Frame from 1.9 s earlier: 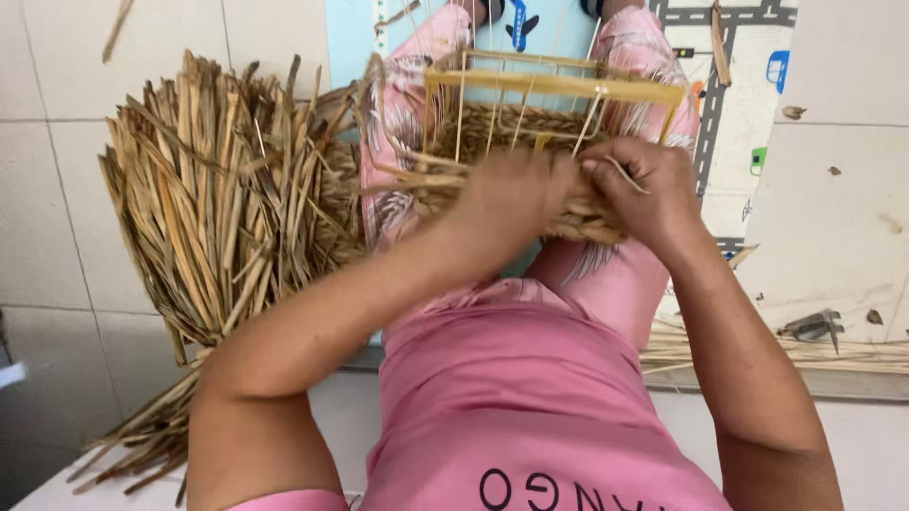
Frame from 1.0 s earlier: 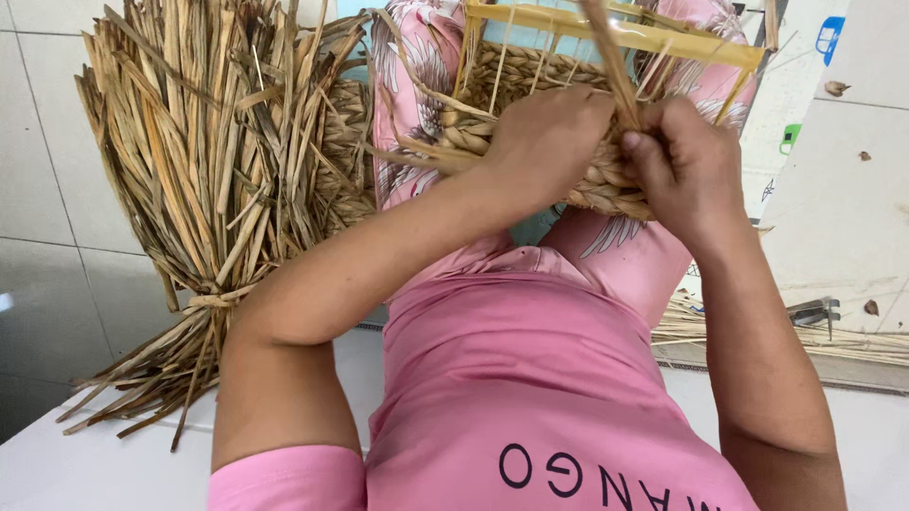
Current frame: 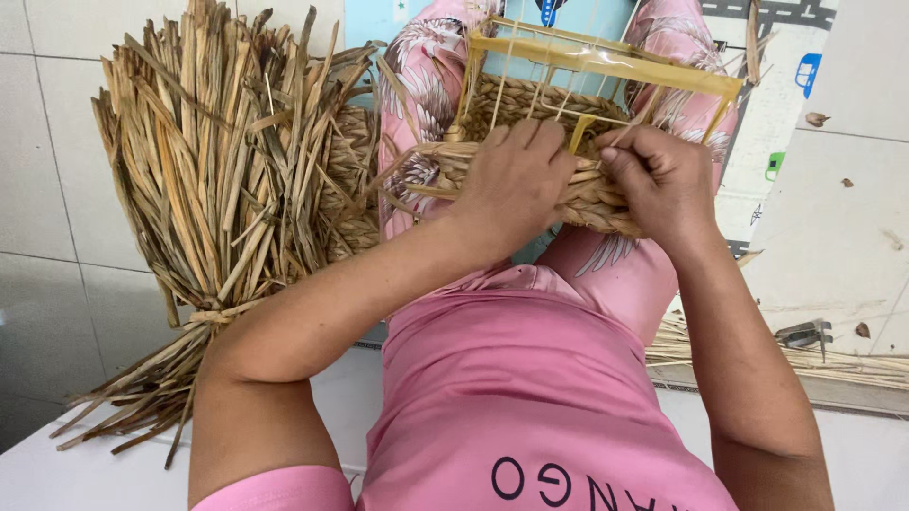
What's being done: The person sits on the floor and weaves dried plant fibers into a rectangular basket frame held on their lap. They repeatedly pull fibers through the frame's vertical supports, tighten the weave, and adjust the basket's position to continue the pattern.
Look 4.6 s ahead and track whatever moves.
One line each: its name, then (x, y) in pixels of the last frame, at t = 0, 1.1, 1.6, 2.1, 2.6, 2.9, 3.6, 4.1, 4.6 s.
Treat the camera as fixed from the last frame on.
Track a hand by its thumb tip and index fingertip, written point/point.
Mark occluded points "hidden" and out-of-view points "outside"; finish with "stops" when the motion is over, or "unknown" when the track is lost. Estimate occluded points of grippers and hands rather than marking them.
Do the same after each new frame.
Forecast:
left hand: (566, 199)/(562, 167) (487, 147)/(480, 112) (505, 158)/(503, 152) (535, 228)/(539, 218) (600, 151)/(604, 140) (580, 147)/(594, 129) (581, 166)/(557, 131) (539, 139)/(529, 134) (549, 163)/(537, 125)
right hand: (608, 152)/(605, 145) (574, 163)/(581, 151) (579, 148)/(589, 147) (581, 147)/(585, 143) (605, 171)/(629, 128) (615, 156)/(616, 123) (605, 144)/(615, 138) (592, 154)/(606, 147) (650, 152)/(665, 165)

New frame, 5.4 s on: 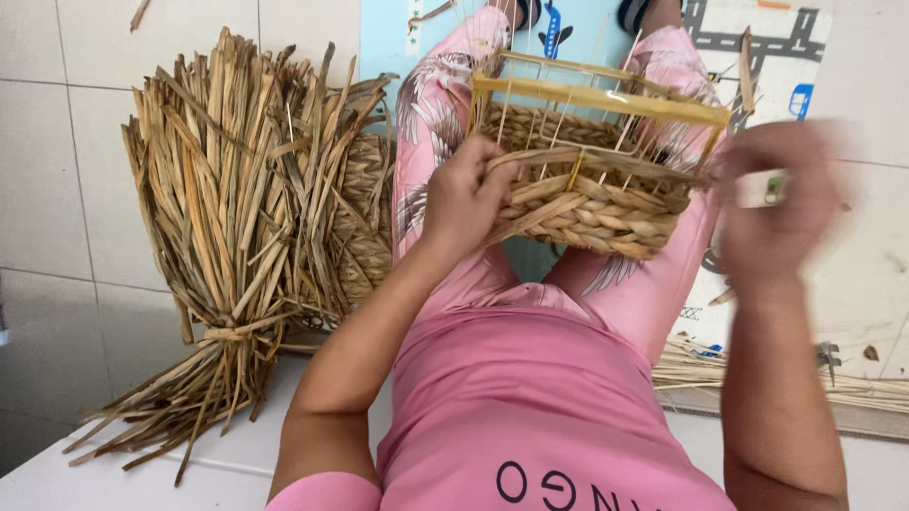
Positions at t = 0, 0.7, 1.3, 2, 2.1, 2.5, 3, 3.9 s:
rectangular woven basket frame: (589, 159) (607, 153) (595, 154) (601, 145) stops
dried fiber strand: hidden (358, 187) (443, 183) (409, 132) (474, 86) (490, 166) hidden hidden
left hand: (510, 166)/(504, 167) (348, 167)/(366, 165) (558, 218)/(556, 184) (535, 176)/(539, 160) (546, 195)/(551, 180) (566, 185)/(570, 185) (517, 174)/(519, 163) (497, 178)/(508, 165)
right hand: (718, 169)/(734, 163) (443, 206)/(426, 191) (596, 180)/(591, 173) (565, 174)/(570, 167) (571, 168)/(578, 160) (582, 198)/(586, 187) (560, 179)/(558, 169) (571, 159)/(589, 157)

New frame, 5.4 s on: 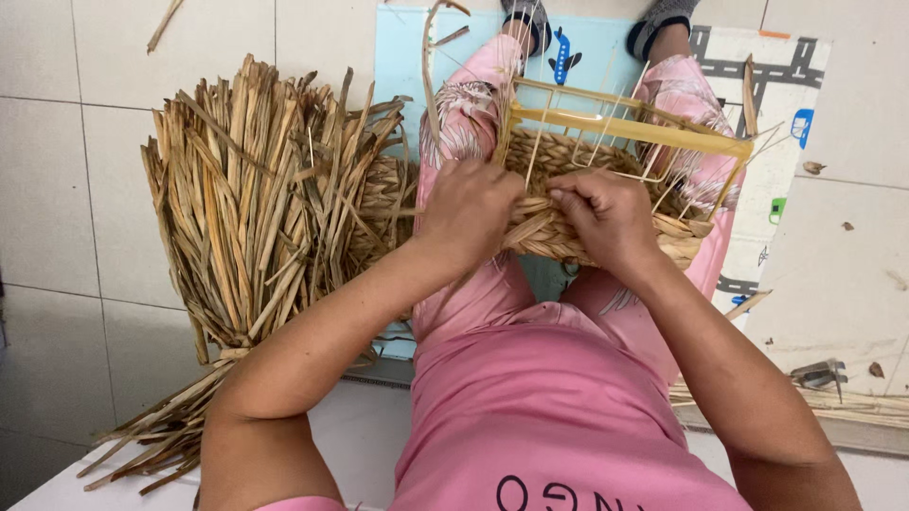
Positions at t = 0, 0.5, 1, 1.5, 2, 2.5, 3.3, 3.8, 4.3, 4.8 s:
dried fiber strand: hidden hidden hidden hidden hidden hidden (449, 171) (435, 199) (386, 230) (404, 198)
left hand: (512, 199)/(514, 195) (508, 181)/(509, 172) (492, 211)/(495, 189) (521, 183)/(521, 181) (503, 198)/(503, 177) (342, 181)/(343, 181) (335, 204)/(334, 196) (415, 223)/(413, 173) (526, 197)/(530, 183) (524, 203)/(520, 191)
right hand: (555, 194)/(553, 184) (584, 177)/(602, 164) (535, 187)/(544, 184) (547, 196)/(548, 196) (541, 207)/(538, 193) (559, 180)/(566, 162) (603, 160)/(611, 135) (585, 185)/(578, 171) (570, 188)/(564, 160) (566, 184)/(565, 161)

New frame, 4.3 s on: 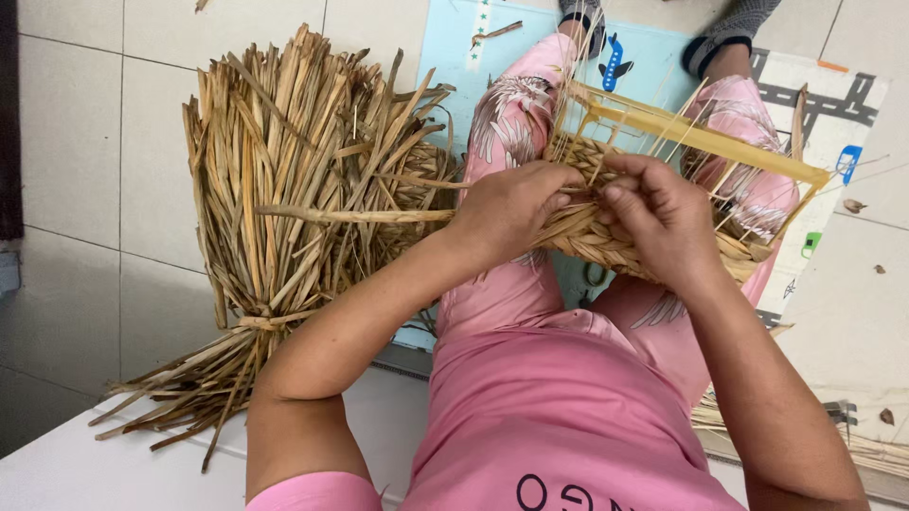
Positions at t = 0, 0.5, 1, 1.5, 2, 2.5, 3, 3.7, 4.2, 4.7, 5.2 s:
dried fiber strand: (419, 216) (441, 186) (433, 184) (460, 188) (474, 160) (492, 127) hidden hidden hidden hidden hidden
left hand: (567, 199)/(573, 185) (564, 205)/(562, 192) (570, 205)/(567, 185) (549, 240)/(547, 225) (542, 171)/(541, 160) (464, 114)/(455, 94) (556, 152)/(549, 141) (542, 162)/(559, 139) (536, 160)/(539, 143) (495, 134)/(501, 117) (428, 113)/(433, 115)
right hand: (611, 195)/(608, 165) (607, 191)/(609, 167) (592, 216)/(592, 214) (586, 181)/(595, 183) (589, 179)/(597, 183) (559, 186)/(564, 183) (564, 174)/(575, 168) (556, 190)/(555, 181) (550, 193)/(550, 174) stops

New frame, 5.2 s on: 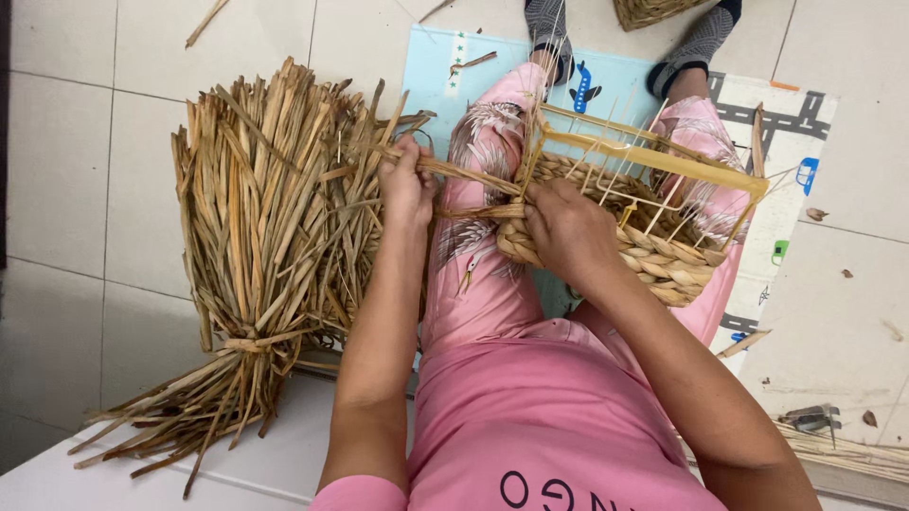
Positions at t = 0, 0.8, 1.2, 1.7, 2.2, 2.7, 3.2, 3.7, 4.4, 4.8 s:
left hand: (411, 137)/(416, 138) (530, 252)/(523, 236) (509, 201)/(511, 195) (531, 175)/(521, 169) (532, 185)/(545, 197) (525, 186)/(539, 189) (536, 188)/(544, 197) (537, 211)/(553, 193) (551, 204)/(556, 194) (534, 196)/(538, 189)
right hand: (529, 211)/(529, 189) (521, 235)/(524, 210) (539, 240)/(532, 220) (536, 253)/(524, 238) (562, 191)/(548, 166) (540, 210)/(536, 194) (612, 304)/(582, 254) (714, 319)/(726, 299) (592, 228)/(592, 211) (556, 222)/(558, 213)

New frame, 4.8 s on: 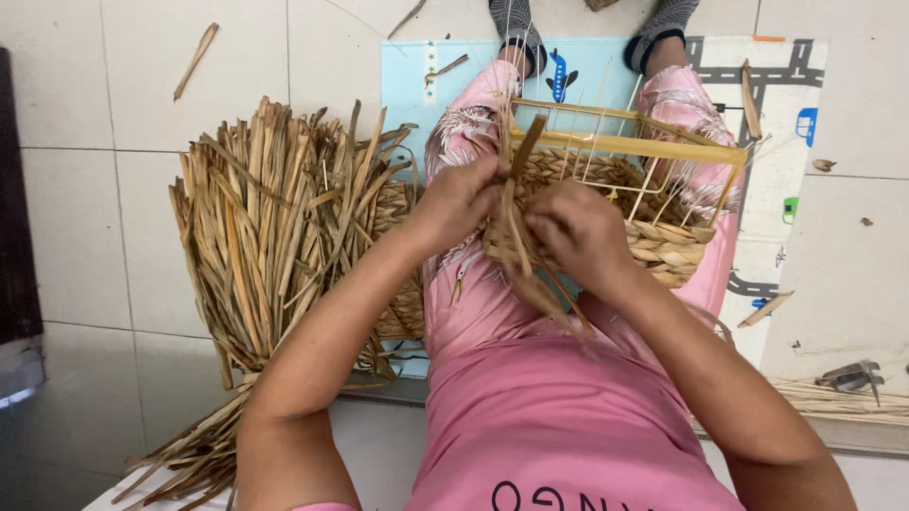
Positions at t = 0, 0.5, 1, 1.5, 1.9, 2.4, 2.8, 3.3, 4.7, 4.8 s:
left hand: (505, 192)/(509, 185) (523, 198)/(529, 193) (528, 189)/(523, 186) (543, 190)/(550, 185) (545, 208)/(544, 202) (536, 213)/(547, 192) (548, 202)/(556, 190) (545, 209)/(544, 205) (569, 196)/(574, 189) (573, 198)/(571, 194)
right hand: (528, 215)/(528, 206) (599, 201)/(603, 176) (565, 220)/(576, 214) (545, 286)/(573, 273) (601, 215)/(605, 205) (548, 258)/(549, 262) (646, 178)/(651, 175) (572, 199)/(569, 171) (585, 297)/(616, 245) (592, 266)/(596, 231)

